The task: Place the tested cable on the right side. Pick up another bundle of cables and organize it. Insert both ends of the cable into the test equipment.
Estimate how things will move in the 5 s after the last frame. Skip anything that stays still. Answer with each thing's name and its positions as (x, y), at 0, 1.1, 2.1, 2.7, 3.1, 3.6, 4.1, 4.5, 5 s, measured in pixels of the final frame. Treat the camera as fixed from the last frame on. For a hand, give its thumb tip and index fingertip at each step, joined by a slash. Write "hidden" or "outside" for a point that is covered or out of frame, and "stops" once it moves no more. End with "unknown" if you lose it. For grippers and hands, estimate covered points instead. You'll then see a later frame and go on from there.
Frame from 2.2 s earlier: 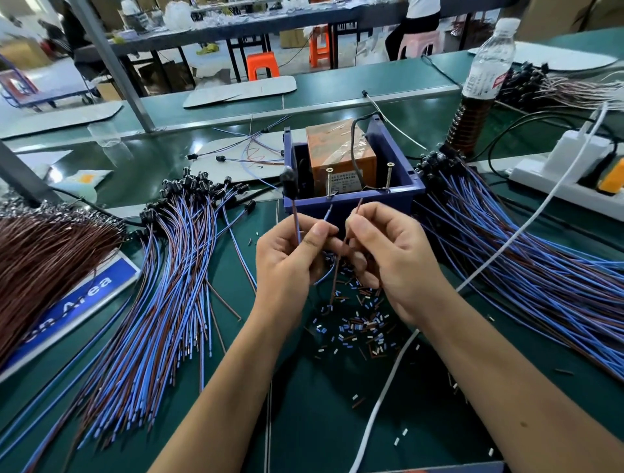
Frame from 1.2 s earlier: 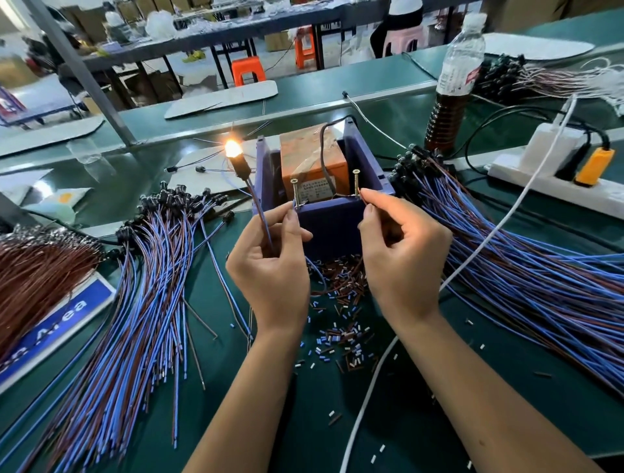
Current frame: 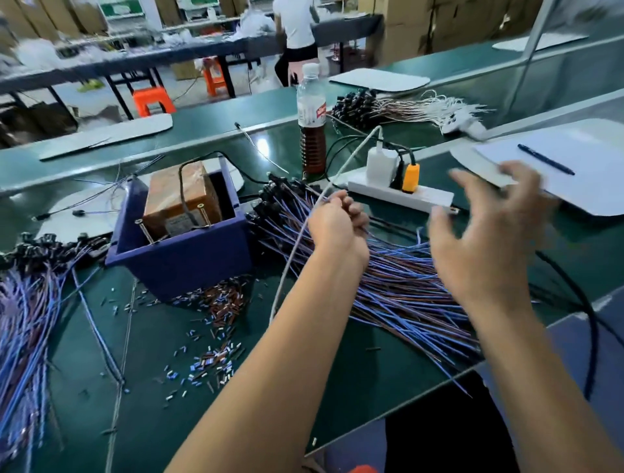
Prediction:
blue and brown cable with black bulb socket: hidden hidden hidden (10, 313) (12, 282) (16, 226) (99, 325) (191, 309) (190, 303)
left hand: (339, 206)/(347, 197) (282, 268)/(260, 293) (49, 301)/(48, 308) outside outside outside outside (211, 279)/(203, 275) (196, 279)/(201, 283)
right hand: (437, 205)/(450, 179) (294, 242)/(303, 251) (81, 308)/(95, 326) (33, 280)/(18, 291) outside (23, 248)/outside (219, 277)/(221, 281) (207, 274)/(210, 279) (216, 269)/(217, 274)

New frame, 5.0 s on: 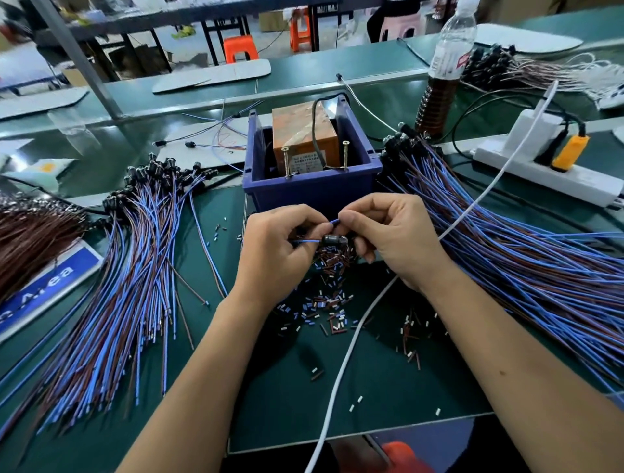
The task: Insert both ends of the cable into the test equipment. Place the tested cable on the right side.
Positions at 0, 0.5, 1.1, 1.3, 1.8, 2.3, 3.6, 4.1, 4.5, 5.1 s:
blue and brown cable with black bulb socket: (312, 244) (294, 280) (302, 287) (304, 283) (300, 262) (304, 263) (328, 246) (604, 244) (509, 207) hidden
bundle of blue and brown socket cables: (497, 244) (497, 244) (497, 244) (497, 244) (497, 244) (497, 244) (497, 244) (497, 244) (497, 244) (512, 251)
left hand: (324, 221)/(326, 226) (315, 233)/(324, 235) (319, 214)/(321, 228) (319, 212)/(320, 227) (271, 188)/(270, 171) (276, 191)/(275, 169) (303, 178)/(313, 160) (586, 220)/(598, 226) (485, 181)/(495, 170) (435, 197)/(403, 151)
right hand: (341, 215)/(343, 221) (342, 214)/(345, 225) (325, 216)/(319, 212) (331, 210)/(325, 210) (370, 175)/(367, 178) (366, 164)/(364, 164) (418, 169)/(423, 151) outside (538, 202)/(526, 206) (456, 208)/(471, 197)

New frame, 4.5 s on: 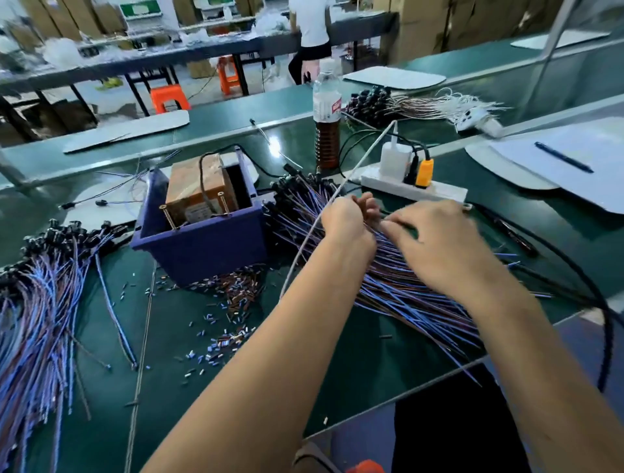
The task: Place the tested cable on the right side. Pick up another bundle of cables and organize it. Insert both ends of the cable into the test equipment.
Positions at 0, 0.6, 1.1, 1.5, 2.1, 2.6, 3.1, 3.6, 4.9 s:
blue and brown cable with black bulb socket: hidden hidden hidden hidden hidden hidden (50, 302) (25, 313) (216, 254)
bundle of blue and brown socket cables: (390, 268) (390, 260) (386, 252) (382, 242) (338, 253) stops
left hand: (358, 206)/(360, 196) (318, 225)/(286, 190) (327, 210)/(318, 188) (321, 208)/(322, 181) (245, 257)/(256, 265) (73, 306)/(34, 308) (30, 276)/(32, 291) outside (212, 256)/(224, 238)
right hand: (382, 221)/(382, 224) (334, 232)/(347, 221) (333, 243)/(346, 217) (334, 228)/(344, 210) (291, 201)/(285, 188) (100, 338)/(119, 311) (101, 328)/(118, 321) (55, 309)/(52, 327) (226, 254)/(223, 260)

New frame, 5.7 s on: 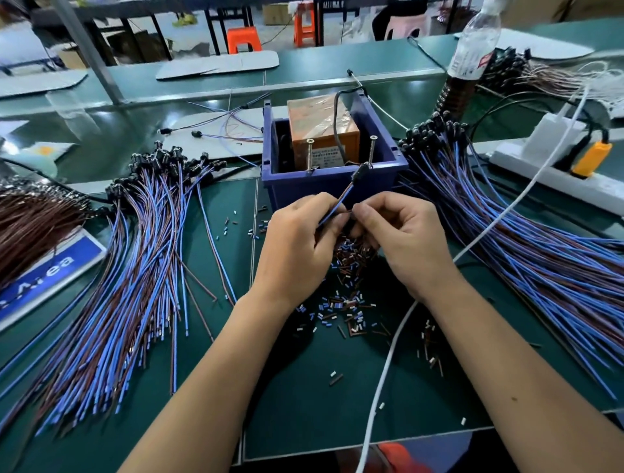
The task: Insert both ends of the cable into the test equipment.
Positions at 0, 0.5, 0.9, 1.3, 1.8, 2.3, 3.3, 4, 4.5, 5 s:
blue and brown cable with black bulb socket: (336, 208) (335, 216) (319, 211) (320, 218) (324, 250) (320, 271) (325, 267) (312, 236) (298, 255) (308, 273)
left hand: (340, 212)/(337, 221) (338, 213)/(336, 227) (321, 211)/(321, 226) (324, 194)/(332, 204) (332, 195)/(334, 186) (337, 197)/(333, 190) (288, 169)/(307, 184) (267, 175)/(269, 206) (227, 181)/(252, 182) (287, 203)/(278, 200)
right hand: (356, 207)/(352, 219) (353, 214)/(353, 226) (390, 193)/(388, 206) (342, 217)/(336, 215) (326, 222)/(324, 221) (332, 218)/(329, 220) (365, 198)/(362, 186) (316, 239)/(302, 228) (323, 221)/(322, 216) (330, 218)/(327, 213)

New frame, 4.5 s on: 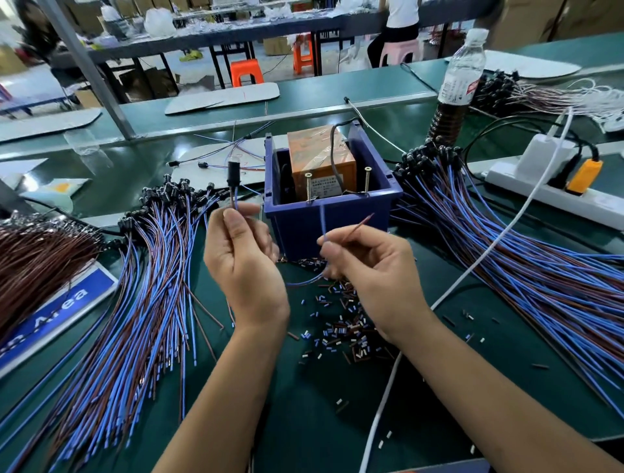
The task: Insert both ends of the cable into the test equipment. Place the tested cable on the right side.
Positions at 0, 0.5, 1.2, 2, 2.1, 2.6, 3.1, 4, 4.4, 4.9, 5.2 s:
blue and brown cable with black bulb socket: (300, 283) (311, 300) (313, 274) (330, 290) (330, 290) (330, 289) (332, 290) outside (547, 223) hidden hidden
left hand: (231, 215)/(254, 215) (288, 234)/(279, 232) (305, 214)/(300, 212) (293, 211)/(300, 208) (294, 210)/(300, 208) (296, 208)/(302, 205) (295, 209)/(305, 212) (591, 243)/(602, 230) (529, 179)/(550, 174) (469, 163)/(460, 183) (470, 210)/(449, 223)
right hand: (324, 249)/(322, 245) (330, 245)/(327, 241) (351, 228)/(341, 209) (378, 219)/(370, 232) (378, 219)/(369, 232) (378, 221)/(369, 228) (379, 224)/(369, 230) outside (587, 217)/(594, 194) (579, 227)/(581, 219) (534, 245)/(551, 212)

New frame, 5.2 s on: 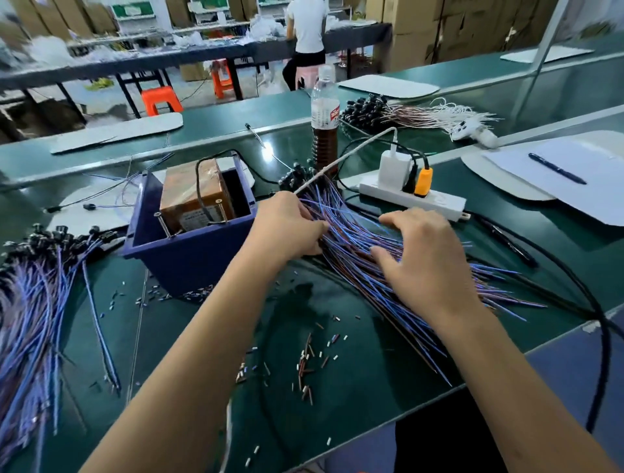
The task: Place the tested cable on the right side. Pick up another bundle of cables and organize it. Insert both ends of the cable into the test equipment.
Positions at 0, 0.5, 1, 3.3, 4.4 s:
blue and brown cable with black bulb socket: hidden hidden hidden (43, 280) (127, 289)
left hand: (326, 223)/(312, 237) (51, 282)/(44, 303) (23, 313)/(24, 312) unknown
right hand: (373, 246)/(383, 217) (149, 307)/(156, 312) (83, 343)/(95, 331) (234, 265)/(230, 275) (229, 255)/(227, 262)

